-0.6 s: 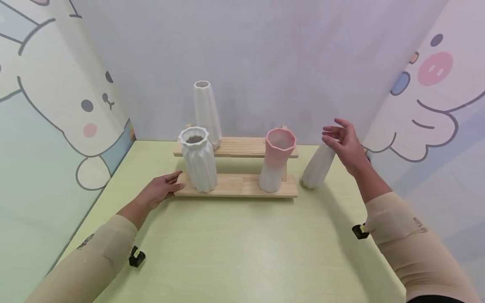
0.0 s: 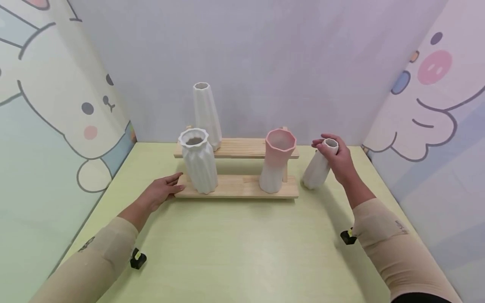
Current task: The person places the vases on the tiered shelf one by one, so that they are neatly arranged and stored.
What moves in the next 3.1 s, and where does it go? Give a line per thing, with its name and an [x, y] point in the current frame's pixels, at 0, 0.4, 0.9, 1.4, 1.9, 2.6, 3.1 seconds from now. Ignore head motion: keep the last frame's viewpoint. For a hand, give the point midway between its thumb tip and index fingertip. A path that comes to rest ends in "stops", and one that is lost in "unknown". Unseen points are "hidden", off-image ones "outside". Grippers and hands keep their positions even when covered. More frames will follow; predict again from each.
small white tapered vase: [319, 166] [319, 165] [319, 165] [318, 165] [320, 165] [328, 152] [334, 128]
right hand: [322, 141] [323, 145] [323, 144] [323, 144] [324, 145] [335, 126] [341, 95]

